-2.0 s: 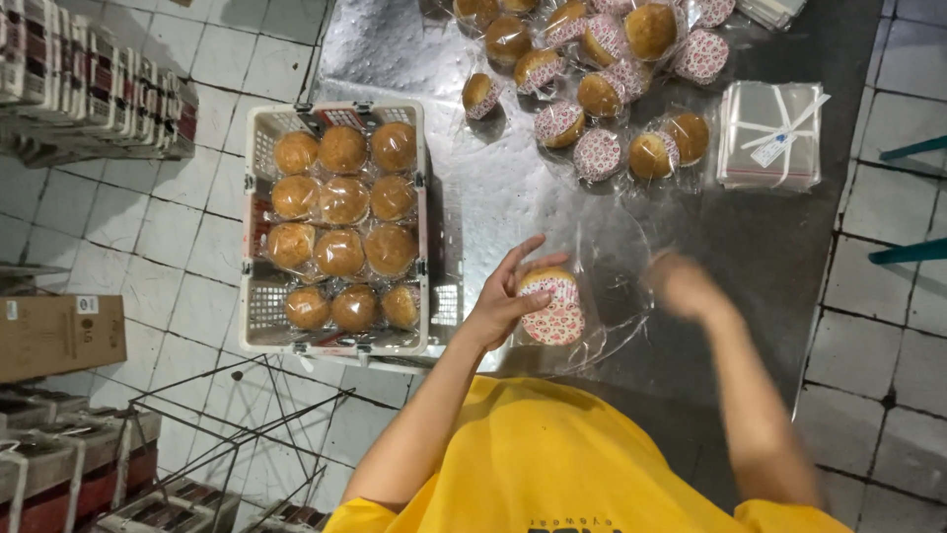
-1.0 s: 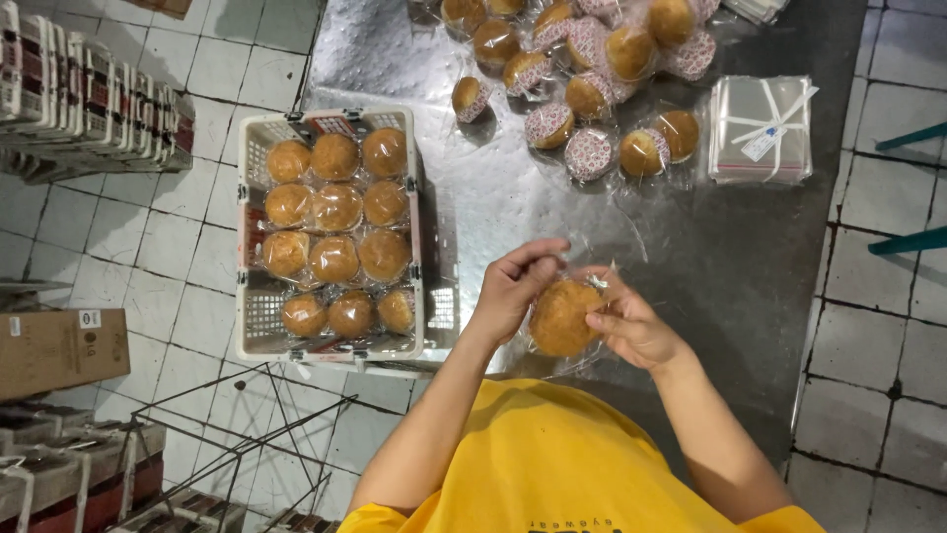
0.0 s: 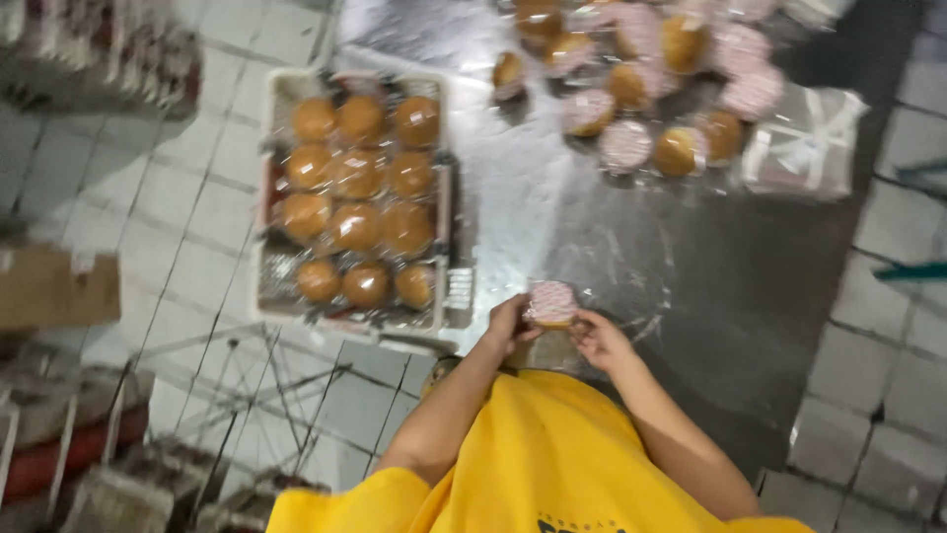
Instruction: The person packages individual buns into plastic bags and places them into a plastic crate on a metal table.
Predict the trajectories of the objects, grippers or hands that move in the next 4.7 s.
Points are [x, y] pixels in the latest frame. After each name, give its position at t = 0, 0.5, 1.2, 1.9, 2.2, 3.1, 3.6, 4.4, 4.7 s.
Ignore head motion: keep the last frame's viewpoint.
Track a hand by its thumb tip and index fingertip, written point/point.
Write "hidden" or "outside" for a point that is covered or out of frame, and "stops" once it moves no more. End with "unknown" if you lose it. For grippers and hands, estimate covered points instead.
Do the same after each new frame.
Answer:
bagged bun in floral paper cup: [550, 305] [442, 254] [306, 261] [313, 267] stops
bagged bun in floral paper cup: [587, 111] [587, 111] [587, 111] [564, 147] [580, 245] [578, 281] [598, 280] [600, 298] [616, 312]
left hand: [533, 298]/[530, 301] [435, 287]/[430, 276] [319, 289]/[318, 263] [538, 295]/[533, 266] [601, 281]/[570, 228] [577, 280]/[583, 230] [602, 337]/[586, 220] [611, 314]/[600, 224] [625, 325]/[613, 226]
right hand: [575, 307]/[579, 313] [432, 294]/[459, 222] [360, 254]/[358, 235] [553, 173]/[575, 135] [572, 296]/[603, 225] [615, 273]/[619, 270] [663, 257]/[661, 259] [620, 253]/[621, 243] [632, 217]/[631, 222]

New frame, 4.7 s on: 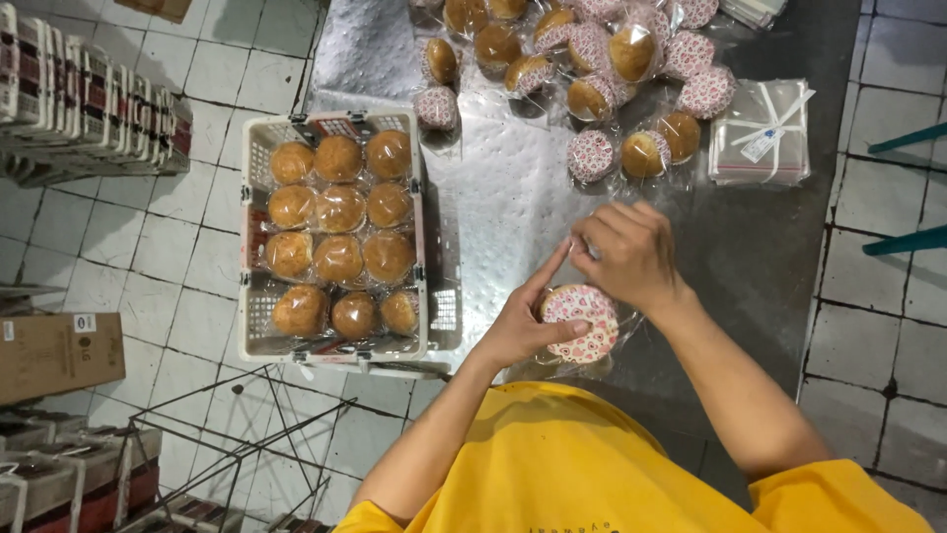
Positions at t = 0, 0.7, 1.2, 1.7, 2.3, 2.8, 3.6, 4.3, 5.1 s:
bagged bun in floral paper cup: [577, 321] [564, 265] [594, 312] [565, 302] [381, 303] [336, 317] [344, 319] [352, 321] [352, 321]
bagged bun in floral paper cup: [589, 155] [589, 155] [589, 155] [589, 155] [589, 155] [589, 155] [597, 162] [575, 278] [574, 316]
left hand: [586, 333]/[564, 239] [583, 287]/[549, 237] [563, 244]/[568, 248] [530, 302]/[532, 309] [454, 324]/[446, 294] [336, 325]/[320, 288] [559, 240]/[558, 228] [582, 292]/[578, 252] [575, 316]/[562, 227]
right hand: [583, 229]/[582, 234] [554, 311]/[585, 253] [610, 315]/[599, 271] [587, 302]/[595, 309] [414, 331]/[435, 265] [359, 339]/[352, 298] [581, 185]/[587, 147] [582, 307]/[624, 246] [570, 240]/[574, 230]

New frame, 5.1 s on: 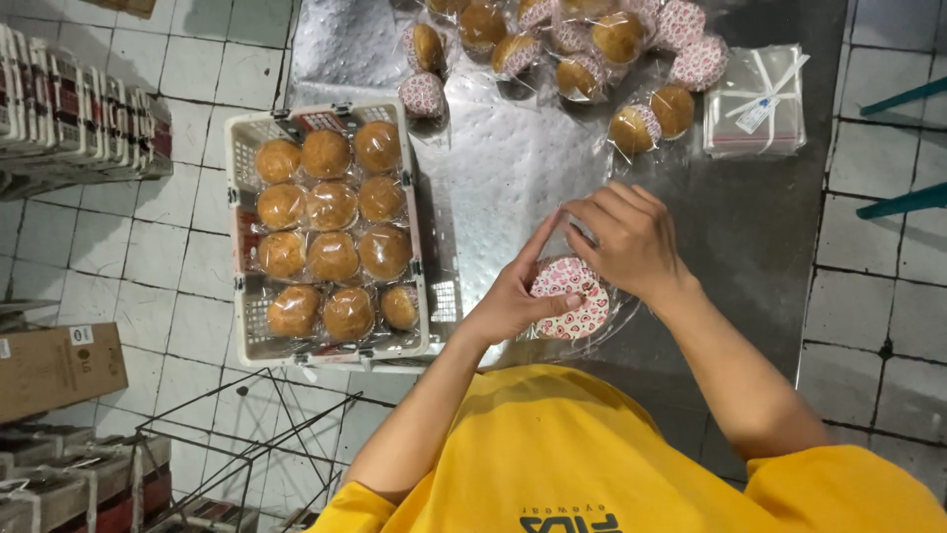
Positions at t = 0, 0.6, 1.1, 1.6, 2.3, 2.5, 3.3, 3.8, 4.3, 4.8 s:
bagged bun in floral paper cup: [568, 298] [559, 271] [603, 239] [589, 275] [570, 273] [544, 259] [396, 316] stops
bagged bun in floral paper cup: hidden hidden hidden hidden hidden hidden [502, 155] [518, 139] [550, 169] [590, 255]
left hand: [570, 297]/[554, 208] [556, 255]/[550, 212] [592, 231]/[557, 190] [559, 216]/[562, 216] [546, 283]/[543, 285] [534, 290]/[532, 285] [386, 339]/[353, 310] [434, 271]/[428, 249] [519, 227]/[506, 221] [585, 280]/[569, 231]
right hand: [562, 221]/[566, 211] [688, 259]/[680, 247] [592, 253]/[603, 214] [630, 220]/[637, 221] [600, 272]/[590, 265] [530, 288]/[550, 235] [403, 330]/[388, 298] [464, 184]/[465, 159] [533, 200]/[540, 172] [588, 287]/[599, 243]

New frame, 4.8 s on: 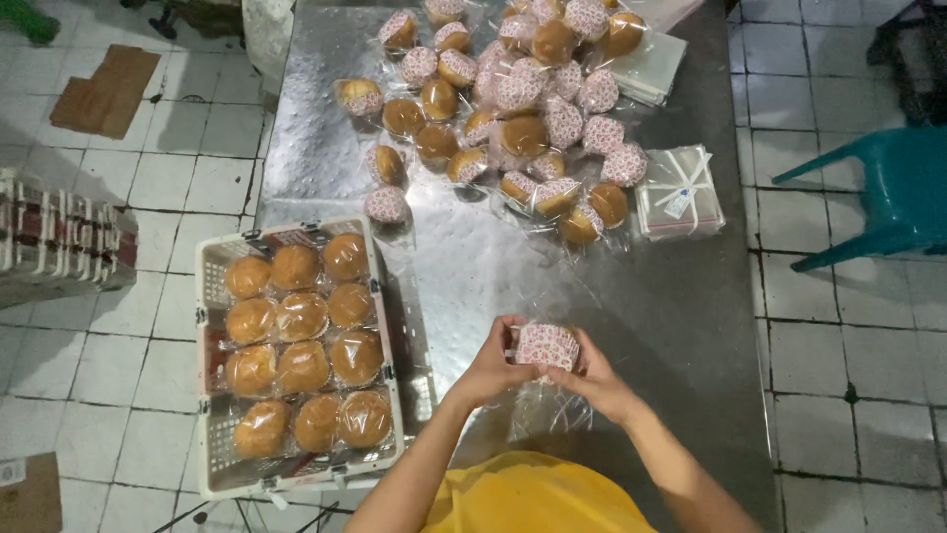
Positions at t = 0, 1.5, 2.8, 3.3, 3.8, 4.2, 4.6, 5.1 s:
bagged bun in floral paper cup: [545, 348] [499, 363] [526, 360] [518, 367] [318, 320] [262, 298] stops
bagged bun in floral paper cup: [385, 206] [385, 206] [385, 206] [385, 206] [385, 206] [385, 206] [380, 216] [445, 308]
left hand: [544, 371]/[524, 324] [503, 362]/[484, 309] [486, 325]/[487, 321] [497, 368]/[503, 364] [382, 387]/[384, 372] [361, 423]/[364, 407] [367, 414]/[372, 398] [442, 378]/[394, 322]
right hand: [549, 376]/[554, 332] [606, 335]/[606, 321] [561, 312]/[569, 313] [537, 364]/[536, 372] [325, 352]/[327, 295] [280, 297]/[261, 260] [387, 237]/[368, 201] [431, 312]/[447, 282]

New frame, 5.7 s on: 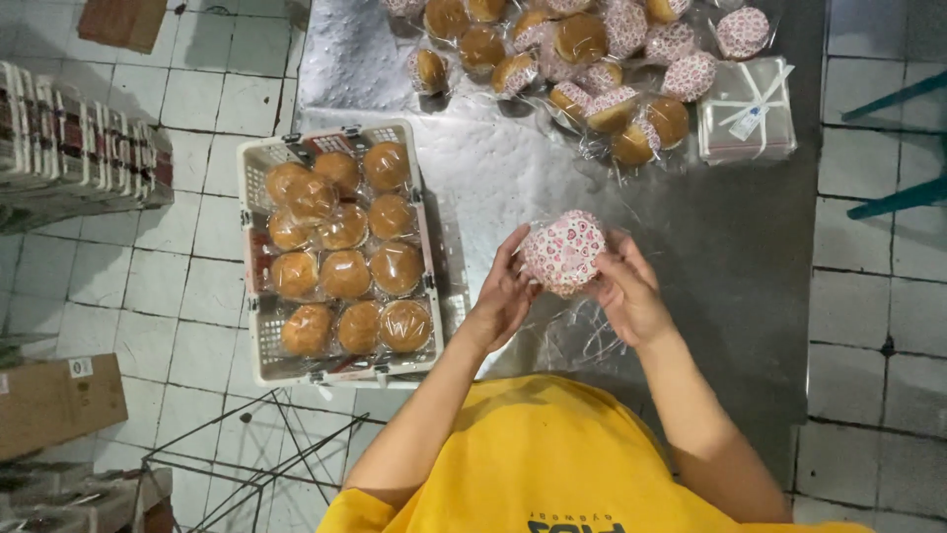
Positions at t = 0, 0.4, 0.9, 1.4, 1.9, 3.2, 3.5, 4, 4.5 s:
bagged bun in floral paper cup: [564, 252] [576, 277] [567, 309] [560, 313] [552, 312] [565, 312] [569, 323] [572, 325] [579, 325]
left hand: [525, 290]/[532, 232] [541, 274]/[553, 240] [563, 344]/[578, 287] [563, 347]/[561, 282] [565, 335]/[551, 268] [569, 335]/[540, 230] [577, 348]/[555, 236] [575, 338]/[555, 250] [592, 342]/[572, 239]
right hand: [594, 258]/[593, 234] [583, 290]/[598, 246] [597, 315]/[579, 262] [575, 315]/[569, 285] [570, 315]/[569, 293] [551, 242]/[555, 236] [572, 228]/[583, 228] [562, 244]/[561, 241] [581, 242]/[585, 233]

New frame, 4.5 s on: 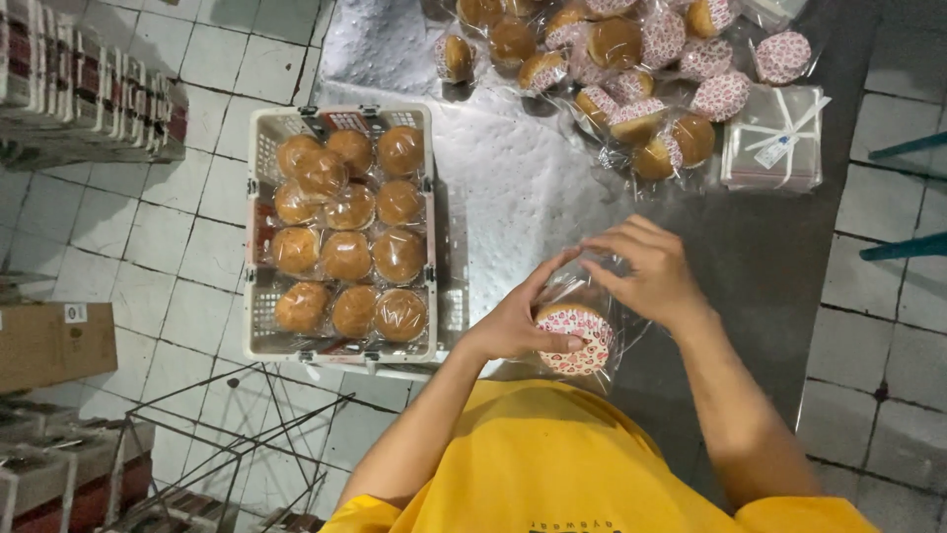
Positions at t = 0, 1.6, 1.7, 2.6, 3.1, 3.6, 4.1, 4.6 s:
bagged bun in floral paper cup: [573, 338] [545, 313] [541, 298] [566, 312] [575, 335] [562, 310] [403, 203] [364, 183]
left hand: [583, 358]/[577, 250] [544, 309]/[546, 248] [543, 299]/[532, 242] [546, 242]/[555, 249] [545, 268]/[538, 276] [539, 311]/[534, 313] [370, 228]/[364, 186] [322, 228]/[325, 170]
right hand: [585, 254]/[590, 246] [751, 265]/[748, 254] [641, 288]/[649, 272] [580, 312]/[584, 272] [629, 270]/[639, 271] [582, 314]/[588, 316] [402, 235]/[410, 174] [373, 203]/[372, 144]

